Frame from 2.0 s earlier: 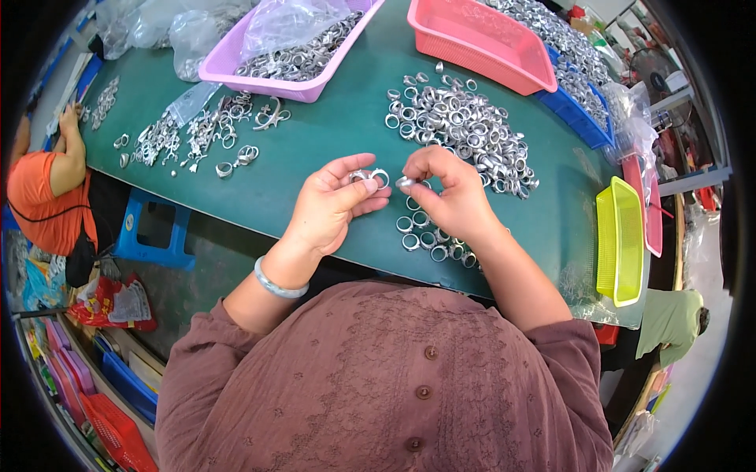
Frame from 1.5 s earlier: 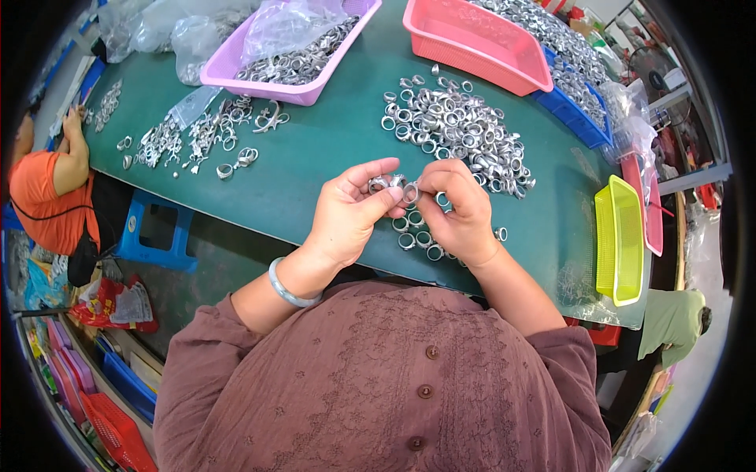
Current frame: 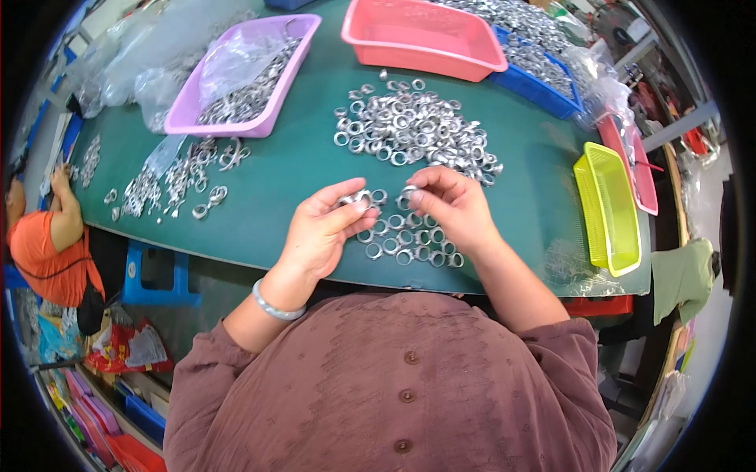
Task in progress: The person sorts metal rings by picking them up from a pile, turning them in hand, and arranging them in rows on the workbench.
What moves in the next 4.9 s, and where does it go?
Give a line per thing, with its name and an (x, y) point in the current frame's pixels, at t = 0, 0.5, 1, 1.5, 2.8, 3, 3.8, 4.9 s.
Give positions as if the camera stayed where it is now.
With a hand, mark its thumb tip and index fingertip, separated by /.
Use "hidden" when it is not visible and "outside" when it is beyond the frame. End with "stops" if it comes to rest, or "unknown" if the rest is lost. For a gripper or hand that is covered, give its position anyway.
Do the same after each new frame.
bunch of silver rings: (358, 201) (337, 204) (336, 210) (360, 209) (368, 220) (366, 221) (342, 228) (317, 210)
silver ring: hidden (409, 199) (404, 199) (397, 208) (393, 218) (391, 218) (357, 227) hidden
left hand: (360, 202)/(362, 182) (340, 209)/(344, 188) (343, 213)/(345, 190) (365, 213)/(368, 187) (387, 225)/(384, 199) (384, 227)/(384, 201) (351, 231)/(350, 207) (320, 213)/(321, 192)
right hand: (418, 192)/(416, 184) (530, 65)/(535, 60) (407, 203)/(414, 195) (402, 215)/(404, 203) (401, 218)/(399, 209) (398, 217)/(397, 210) (364, 222)/(362, 218) (439, 201)/(431, 193)

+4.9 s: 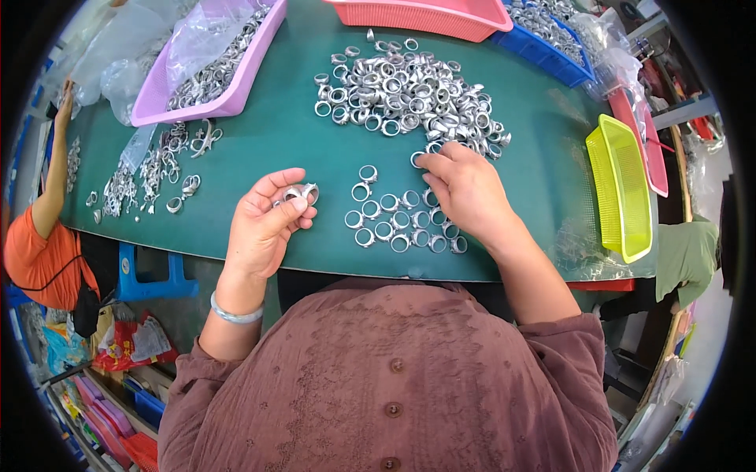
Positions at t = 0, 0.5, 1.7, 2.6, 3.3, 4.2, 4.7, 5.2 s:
silver ring: (361, 191) (361, 191) (361, 191) (371, 192) (431, 177) (476, 162) hidden hidden
right hand: (437, 176)/(427, 167) (429, 177)/(427, 155) (417, 179)/(411, 164) (377, 191)/(380, 184) (437, 177)/(431, 171) (482, 157)/(478, 151) (574, 14)/(573, 13) (505, 143)/(501, 136)

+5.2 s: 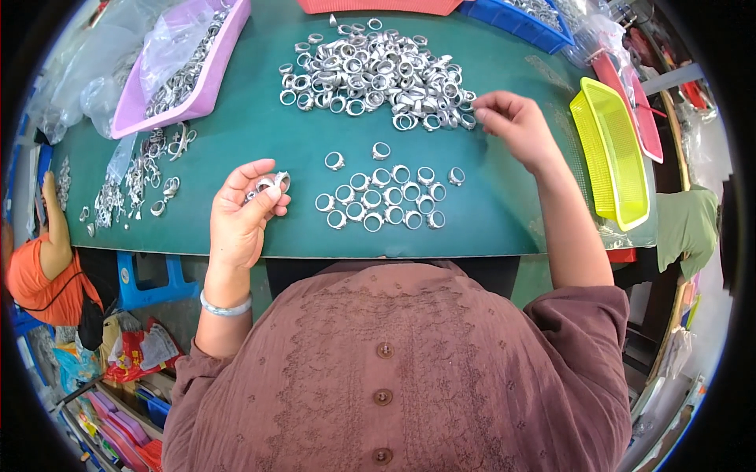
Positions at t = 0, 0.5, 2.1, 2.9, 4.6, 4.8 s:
bunch of silver rings: (268, 185) (268, 185) (267, 183) (267, 182) (270, 184) (296, 176)
silver ring: (456, 176) (456, 176) (468, 164) hidden hidden hidden
silver ring: (425, 175) (425, 175) (425, 175) (425, 175) (432, 157) (408, 154)
left hand: (275, 187)/(272, 163) (274, 186)/(271, 162) (270, 187)/(268, 163) (272, 186)/(269, 161) (277, 184)/(274, 161) (307, 177)/(305, 151)
right hand: (481, 112)/(476, 106) (473, 139)/(468, 131) (477, 160)/(467, 153) (441, 179)/(424, 168) (434, 164)/(438, 154) (414, 161)/(418, 149)

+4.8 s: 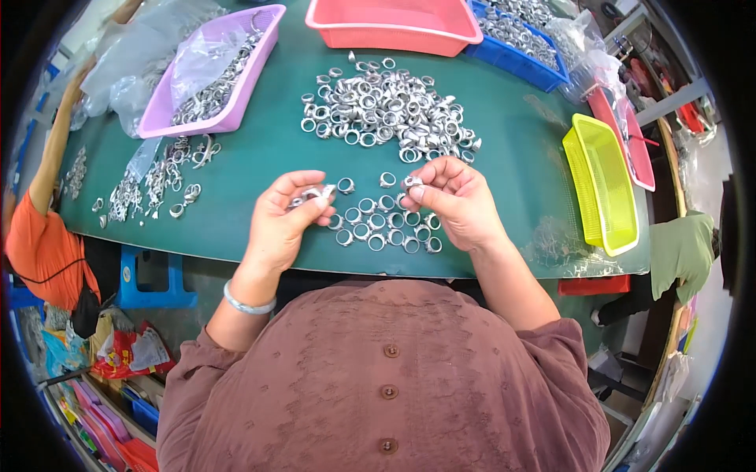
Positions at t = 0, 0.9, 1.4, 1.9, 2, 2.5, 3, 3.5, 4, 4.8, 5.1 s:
bunch of silver rings: (312, 196) (350, 195) (343, 194) (340, 196) (343, 193) (349, 197) (351, 212) (325, 209) (317, 197) (336, 197) (332, 197)
silver ring: (411, 183) (377, 188) (374, 188) (369, 189) (369, 190) (370, 196) (358, 212) (370, 199) (370, 199) (365, 203) (355, 197)
left hand: (321, 198)/(320, 175) (369, 201)/(366, 169) (362, 198)/(355, 164) (359, 198)/(345, 155) (357, 194)/(343, 155) (357, 197)/(344, 162) (365, 224)/(363, 179) (335, 213)/(340, 169) (327, 200)/(338, 166) (347, 203)/(342, 187) (347, 206)/(344, 191)
right hand: (416, 189)/(420, 179) (383, 192)/(387, 183) (376, 189)/(385, 183) (370, 196)/(377, 190) (370, 198)/(377, 189) (369, 201)/(367, 185) (365, 210)/(358, 207) (377, 198)/(374, 194) (379, 199)/(375, 193) (373, 200)/(366, 195) (364, 197)/(360, 192)

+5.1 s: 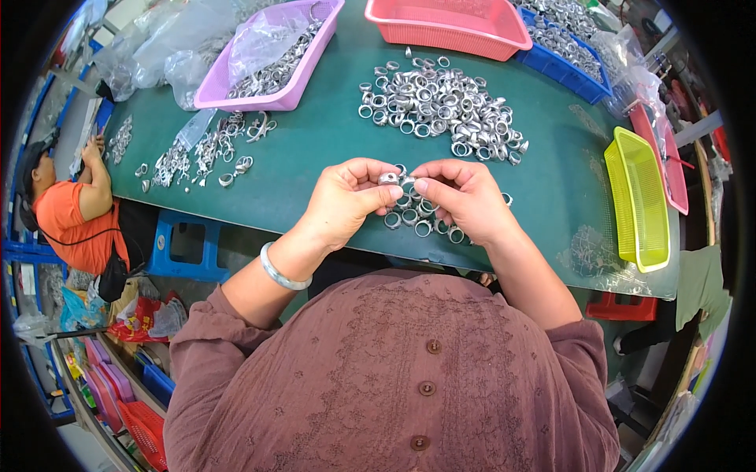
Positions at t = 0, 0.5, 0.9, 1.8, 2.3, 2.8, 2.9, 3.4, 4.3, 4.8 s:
bunch of silver rings: (387, 179) (384, 181) (383, 186) (370, 187) (360, 162) (348, 133) (348, 127) (321, 124) (163, 135) (133, 116)
silver ring: (409, 183) (405, 182) (409, 198) (391, 194) (381, 175) (372, 144) (371, 139) (462, 117) (255, 117) (148, 106)
left hand: (402, 189)/(399, 175) (398, 184)/(399, 191) (388, 186)/(390, 192) (374, 190)/(379, 188) (361, 165)/(364, 166) (356, 139)/(351, 136) (355, 135)/(351, 130) (323, 132)/(317, 125) (166, 134)/(163, 138) (135, 112)/(134, 115)
right hand: (419, 182)/(413, 179) (414, 185)/(409, 177) (403, 200)/(416, 192) (391, 204)/(396, 189) (383, 186)/(383, 172) (370, 152)/(377, 140) (367, 149)/(374, 136) (463, 104)/(461, 106) (252, 115)/(258, 110) (144, 108)/(152, 98)

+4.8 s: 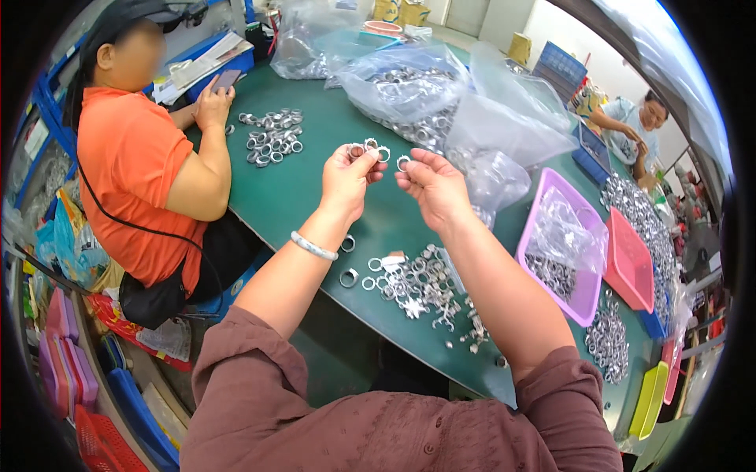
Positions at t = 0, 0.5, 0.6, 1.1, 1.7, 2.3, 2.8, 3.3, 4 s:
bunch of silver rings: (369, 150) (345, 125) (343, 126) (339, 129) (348, 131) (356, 135) (357, 143) (363, 142) (366, 149)
silver ring: (404, 163) (361, 135) (359, 134) (352, 140) (359, 141) hidden hidden (402, 157) (409, 170)
left hand: (376, 149)/(369, 150) (351, 120)/(346, 124) (350, 121)/(344, 124) (345, 125)/(340, 129) (352, 128)/(347, 131) (363, 132)/(353, 136) (369, 141)/(365, 139) stops
right hand: (405, 163)/(408, 154) (360, 132)/(367, 127) (359, 133)/(365, 128) (353, 138)/(357, 135) (354, 136)/(361, 138) (378, 136)/(364, 128) (370, 137)/(358, 133) (412, 151)/(400, 136) (412, 179)/(410, 142)

